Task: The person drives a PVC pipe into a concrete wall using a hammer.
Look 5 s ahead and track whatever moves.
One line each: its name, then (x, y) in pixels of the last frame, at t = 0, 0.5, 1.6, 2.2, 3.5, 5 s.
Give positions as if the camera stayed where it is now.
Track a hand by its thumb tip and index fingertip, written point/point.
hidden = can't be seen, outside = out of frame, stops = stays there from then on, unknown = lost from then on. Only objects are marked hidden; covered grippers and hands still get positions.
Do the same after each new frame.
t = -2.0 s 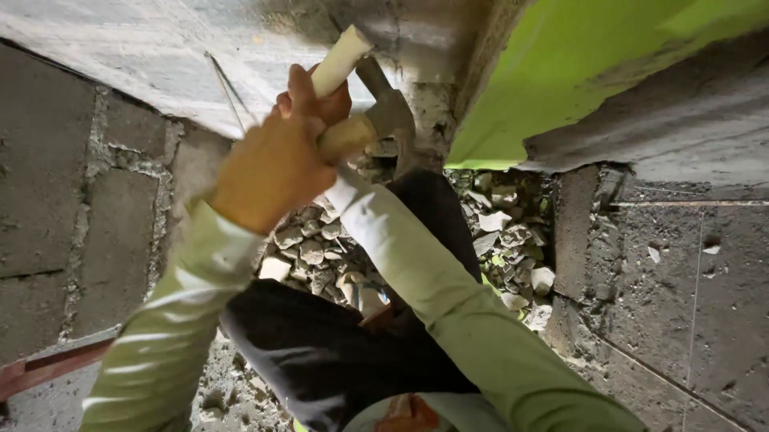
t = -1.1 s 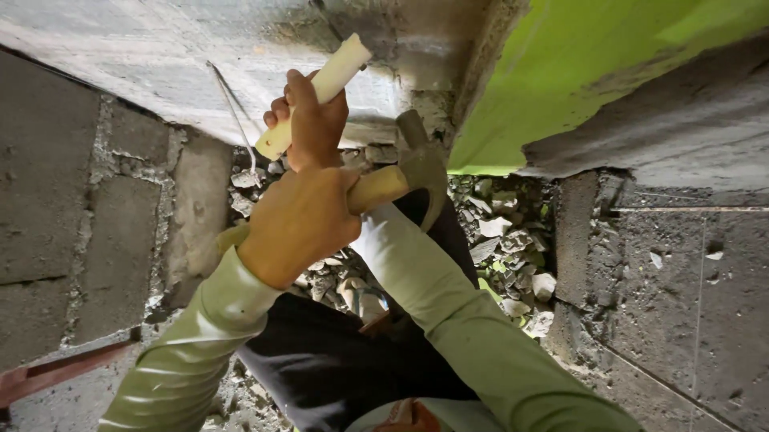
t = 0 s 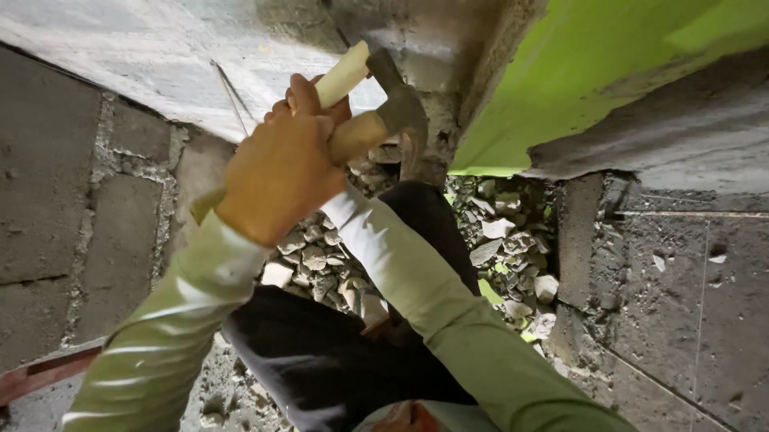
claw hammer with wooden handle: (336, 146) (331, 134) (251, 208) (210, 202) (218, 226) (232, 231)
short white PVC pipe: (318, 96) (315, 87) (304, 130) (357, 59) (377, 33) (378, 38)
left hand: (333, 161)/(325, 155) (321, 146)/(311, 129) (278, 207)/(269, 194) (179, 178)/(203, 168) (195, 199)/(196, 211) (210, 201)/(212, 210)
right hand: (290, 76)/(306, 91) (286, 80)/(301, 79) (302, 163)/(304, 130) (342, 72)/(347, 46) (376, 43)/(373, 8) (369, 45)/(366, 18)

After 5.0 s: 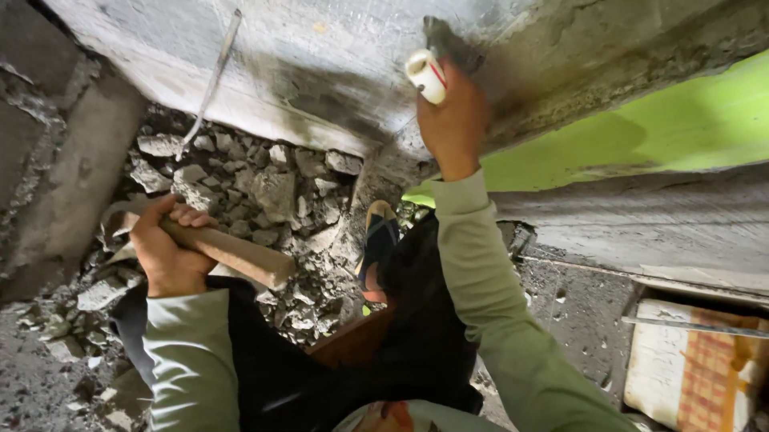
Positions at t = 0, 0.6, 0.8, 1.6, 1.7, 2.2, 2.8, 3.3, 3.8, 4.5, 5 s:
right hand: (422, 88)/(430, 65) (419, 94)/(428, 68) (420, 91)/(428, 69) (427, 90)/(434, 75) (421, 84)/(431, 71) (407, 84)/(420, 83) (394, 81)/(412, 74) (398, 80)/(412, 64) (403, 85)/(419, 93) (400, 84)/(417, 86) (401, 86)/(421, 83)

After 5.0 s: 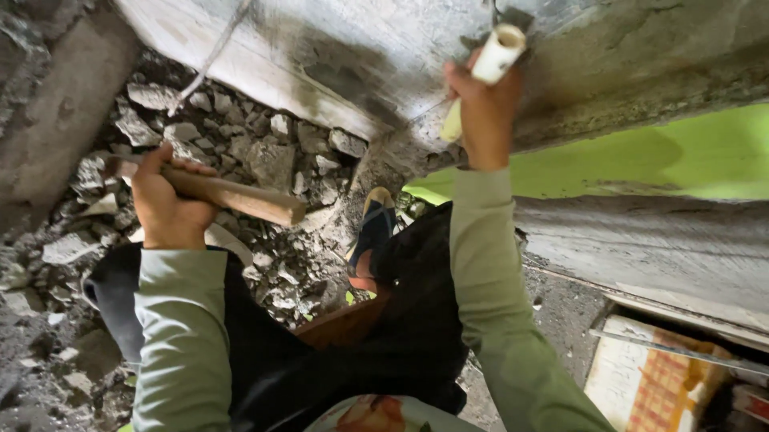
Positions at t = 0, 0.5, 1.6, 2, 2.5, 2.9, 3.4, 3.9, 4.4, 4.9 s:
short white PVC pipe: (482, 79) (472, 81) (473, 78) (468, 74) (471, 78) (474, 89) (474, 94) (470, 95) (475, 90) (472, 85)
right hand: (447, 66)/(468, 67) (439, 60)/(455, 78) (443, 61)/(462, 56) (445, 61)/(463, 56) (443, 65)/(468, 64) (445, 69)/(471, 68) (446, 73)/(471, 69) (444, 76)/(467, 72) (441, 74)/(463, 77) (438, 70)/(460, 70)

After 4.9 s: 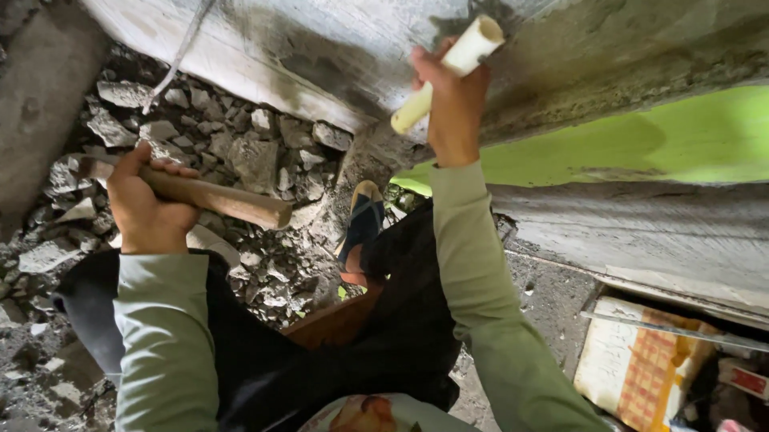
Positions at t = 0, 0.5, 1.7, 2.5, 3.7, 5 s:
claw hammer with wooden handle: (183, 190) (182, 190) (183, 193) (119, 216) outside outside
short white PVC pipe: (447, 74) (443, 79) (440, 68) (335, 147) (317, 36) outside
left hand: (144, 150)/(148, 164) (144, 151)/(148, 165) (135, 154)/(143, 169) (50, 186)/(58, 195) outside outside
right hand: (412, 60)/(434, 59) (409, 64)/(432, 66) (406, 64)/(427, 64) (316, 166)/(322, 140) (300, 47)/outside outside

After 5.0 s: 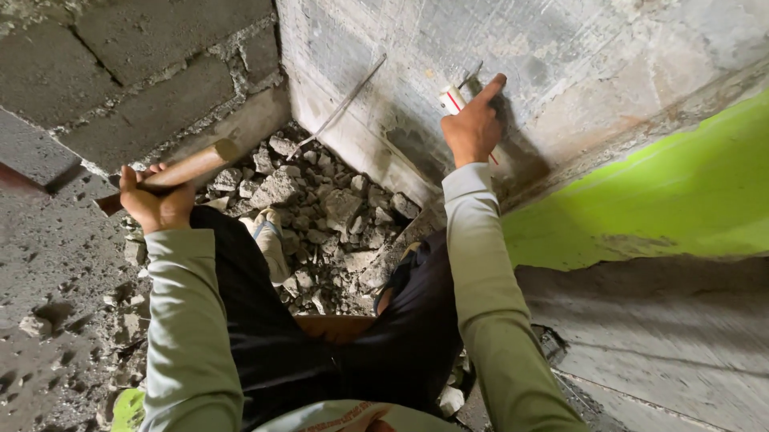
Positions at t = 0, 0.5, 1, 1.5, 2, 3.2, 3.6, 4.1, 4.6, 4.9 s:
claw hammer with wooden handle: (166, 179) (162, 178) (160, 179) (162, 179) (166, 178) (296, 198) (363, 235) (344, 220) (359, 234) (416, 217)
short white PVC pipe: (465, 119) (463, 114) (477, 123) (467, 122) (489, 124) (436, 182) (391, 194) (354, 191) (361, 213) (367, 212)
left hand: (122, 171)/(136, 177) (119, 169)/(132, 173) (117, 170)/(130, 179) (121, 171)/(136, 179) (126, 170)/(141, 179) (292, 162)/(299, 165) (372, 206)/(381, 206) (349, 197)/(361, 197) (343, 205)/(356, 214) (370, 213)/(362, 210)
right hand: (458, 119)/(509, 74) (456, 118)/(511, 74) (463, 125)/(513, 77) (457, 126)/(508, 83) (474, 118)/(483, 114) (430, 160)/(436, 148) (386, 178)/(395, 173) (357, 252)/(377, 212) (364, 264)/(369, 234) (405, 226)/(418, 192)

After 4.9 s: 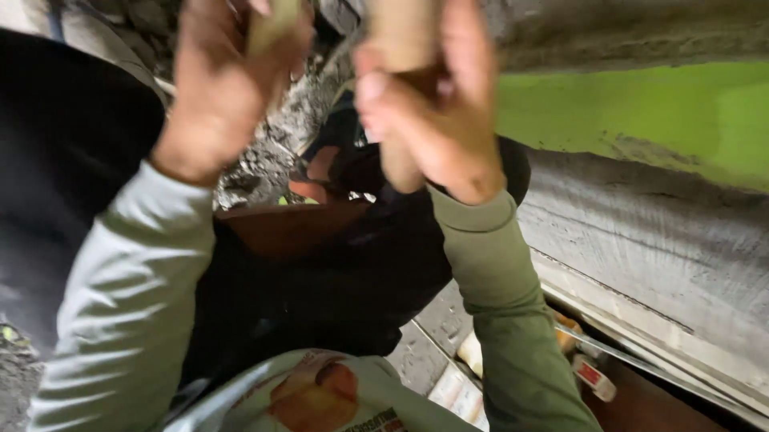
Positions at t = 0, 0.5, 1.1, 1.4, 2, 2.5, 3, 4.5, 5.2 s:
claw hammer with wooden handle: (402, 60) (655, 141) (581, 138) (588, 146) (562, 116) (556, 64) (581, 84) (586, 91) (582, 91)
short white PVC pipe: (276, 22) outside outside outside outside outside outside outside outside
left hand: (285, 24)/(264, 15) outside outside outside outside outside outside outside outside
right hand: (374, 81)/outside (556, 71)/(589, 77) (528, 78)/(554, 87) (550, 87)/(561, 89) (529, 71)/(547, 78) (521, 44)/(530, 57) (538, 52)/(558, 53) (543, 54)/(543, 67) (545, 48)/(558, 57)

